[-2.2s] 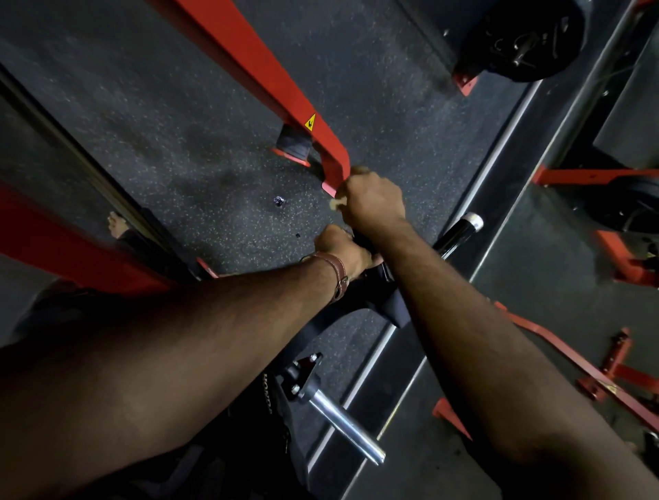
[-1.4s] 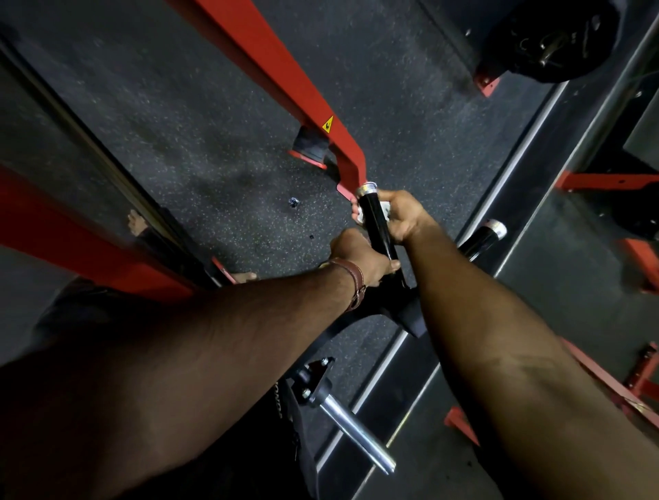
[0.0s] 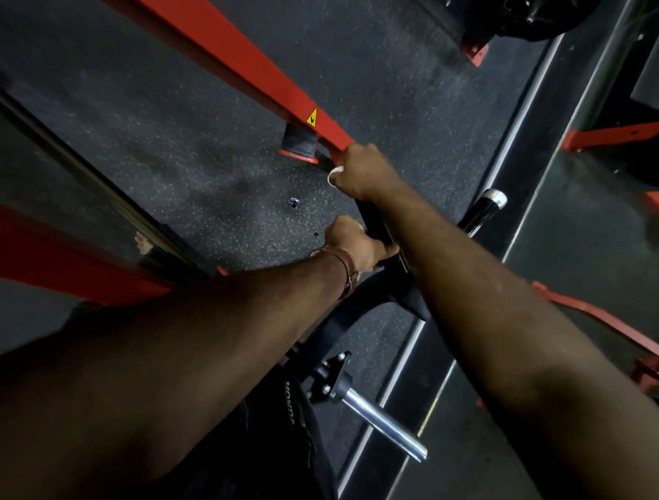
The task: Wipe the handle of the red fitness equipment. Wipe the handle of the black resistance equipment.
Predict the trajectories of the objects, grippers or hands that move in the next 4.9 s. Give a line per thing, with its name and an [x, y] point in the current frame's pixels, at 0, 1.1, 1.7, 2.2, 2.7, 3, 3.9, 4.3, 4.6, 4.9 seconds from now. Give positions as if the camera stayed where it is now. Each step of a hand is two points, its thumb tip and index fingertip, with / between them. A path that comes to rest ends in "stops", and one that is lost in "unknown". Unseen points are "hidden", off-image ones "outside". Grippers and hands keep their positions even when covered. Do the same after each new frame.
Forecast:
white cleaning wipe: [334, 176] [360, 196] [439, 246] [529, 406] outside hidden hidden hidden hidden hidden
left hand: [397, 253]/[375, 244] [393, 256]/[379, 252] [409, 252]/[417, 243] [522, 393]/[517, 386] outside unknown
right hand: [338, 177]/[343, 177] [368, 203]/[368, 194] [432, 255]/[437, 247] [528, 409]/[523, 377] outside unknown

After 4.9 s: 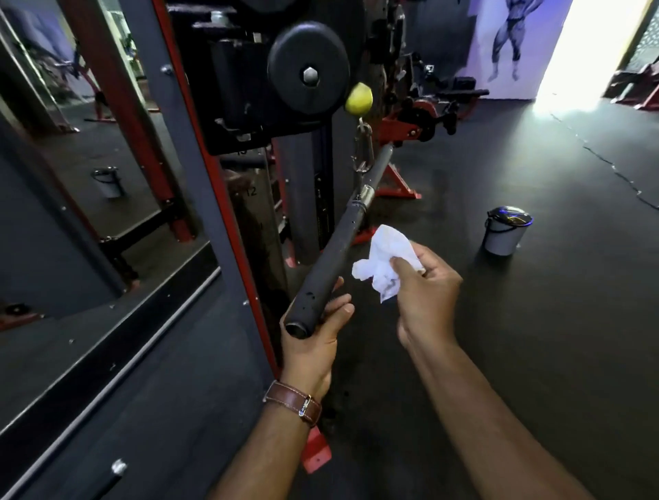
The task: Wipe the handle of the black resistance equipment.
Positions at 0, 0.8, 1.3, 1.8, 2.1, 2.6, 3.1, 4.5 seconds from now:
white cleaning wipe: [387, 262] [362, 220] [355, 224] [340, 247] [362, 249] [346, 249] [345, 254] [358, 225]
black straight cable bar: [364, 198] [376, 191] [373, 193] [381, 194] [382, 190] [390, 182] stops
left hand: [353, 306]/[339, 279] [337, 239]/[329, 240] [324, 241]/[320, 242] [293, 262]/[297, 260] [305, 258]/[299, 264] [324, 256]/[311, 259] [319, 258]/[318, 259] [323, 259]/[318, 260]
right hand: [396, 263]/[393, 240] [363, 219]/[353, 201] [354, 220]/[342, 207] [350, 239]/[336, 223] [364, 246]/[354, 231] [331, 229]/[327, 234] [331, 231]/[318, 234] [363, 217]/[355, 202]

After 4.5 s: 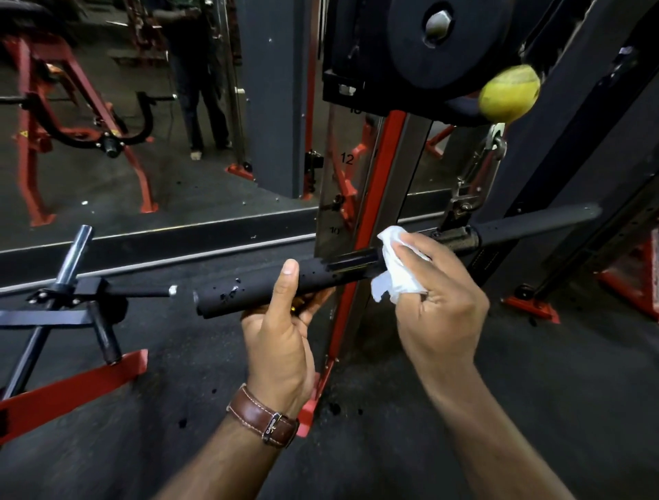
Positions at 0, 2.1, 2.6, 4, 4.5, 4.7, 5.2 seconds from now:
white cleaning wipe: [397, 266] [360, 306] [290, 280] [312, 292] [318, 288] [319, 280] [323, 257]
left hand: [288, 262]/[294, 260] [257, 278]/[259, 277] [249, 268]/[272, 266] [234, 275]/[241, 273] [236, 278]/[243, 275] [236, 276]/[243, 276] [219, 268]/[245, 266]
right hand: [417, 263]/[415, 238] [364, 329]/[343, 327] [312, 291]/[297, 263] [296, 298]/[298, 303] [303, 293]/[299, 291] unknown

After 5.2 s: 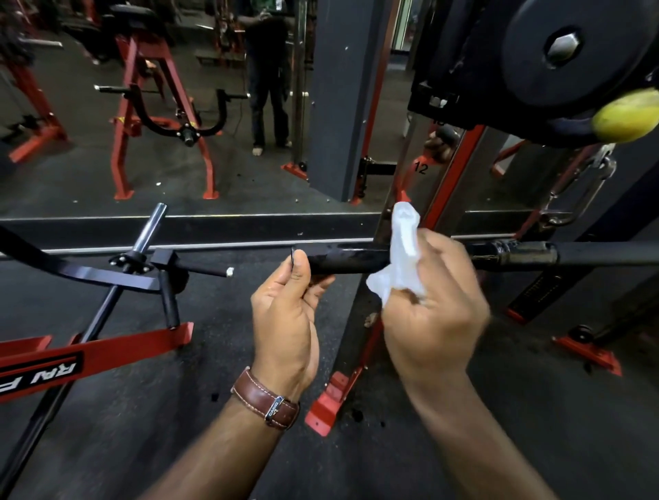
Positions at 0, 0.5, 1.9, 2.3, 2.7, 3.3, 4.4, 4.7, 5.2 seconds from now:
white cleaning wipe: [399, 258] [317, 281] [377, 334] [312, 277] [337, 296] [324, 264] [347, 262] [367, 250] [314, 268]
black straight cable bar: [527, 254] [530, 253] [531, 241] [540, 243] [541, 242] [541, 240] [541, 234] [532, 231] [534, 238]
left hand: [303, 254]/[326, 256] [311, 262]/[332, 255] [321, 257]/[316, 259] [329, 268]/[326, 261] [326, 262]/[326, 260] [334, 274]/[332, 262] [333, 254]/[331, 245] [331, 255]/[327, 242] [323, 252]/[316, 241]
right hand: [415, 275]/[409, 242] [342, 278]/[333, 252] [374, 305]/[367, 311] [311, 286]/[305, 270] [329, 295]/[333, 287] [356, 261]/[337, 252] [357, 268]/[359, 239] [364, 251]/[368, 225] [314, 270]/[318, 244]

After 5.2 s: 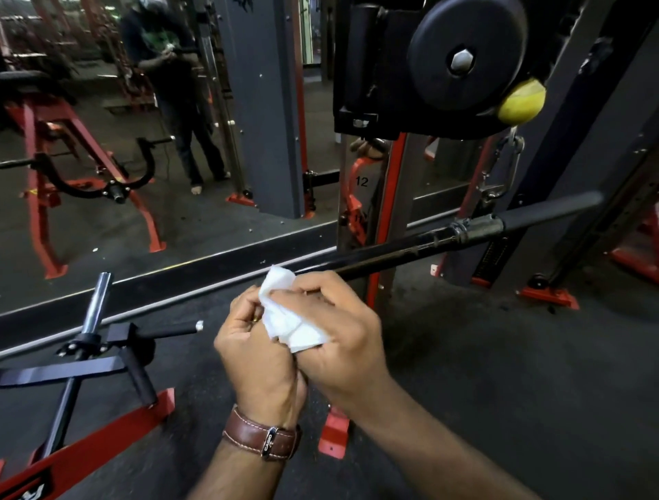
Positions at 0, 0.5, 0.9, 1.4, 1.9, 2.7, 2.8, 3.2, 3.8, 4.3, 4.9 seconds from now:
white cleaning wipe: [286, 313] [473, 281] [563, 251] [524, 246] [508, 242] [531, 243] [524, 241] [548, 245] [521, 235] [503, 226] [547, 249]
black straight cable bar: [478, 230] [493, 239] [474, 254] [454, 262] [464, 255] [466, 258] [466, 257] [468, 254] [455, 258] [449, 259] [457, 258]
left hand: [291, 292]/[282, 283] [367, 292]/[362, 279] [502, 247]/[449, 241] [470, 248]/[465, 253] [487, 239]/[481, 243] [489, 246]/[482, 243] [491, 243]/[483, 239] [502, 239]/[483, 240] [494, 240]/[466, 239] [500, 230]/[476, 232] [520, 228]/[495, 236]
right hand: [287, 314]/[284, 289] [474, 288]/[478, 259] [560, 259]/[557, 238] [540, 244]/[521, 225] [516, 238]/[510, 224] [510, 226]/[508, 237] [508, 236]/[505, 239] [536, 249]/[545, 241] [525, 234]/[524, 217] [521, 231]/[506, 217] [528, 254]/[535, 239]

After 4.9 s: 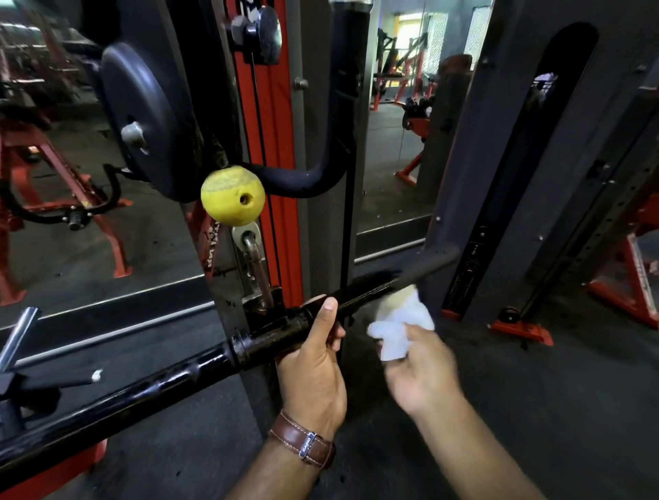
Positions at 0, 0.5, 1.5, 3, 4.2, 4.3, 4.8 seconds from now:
white cleaning wipe: [399, 322] [362, 326] [381, 291] [417, 278] [426, 289] [395, 305] [444, 293]
black straight cable bar: [268, 340] [263, 340] [270, 340] [253, 350] [245, 361] [243, 361] [240, 357]
left hand: [343, 304]/[330, 308] [330, 308]/[317, 307] [355, 304]/[350, 301] [363, 297]/[352, 293] [365, 286]/[354, 286] [366, 282]/[355, 283] [365, 292]/[357, 290]
right hand: [383, 325]/[383, 310] [354, 308]/[344, 301] [396, 304]/[386, 273] [413, 296]/[405, 266] [403, 300]/[411, 287] [388, 304]/[379, 288] [443, 293]/[444, 274]

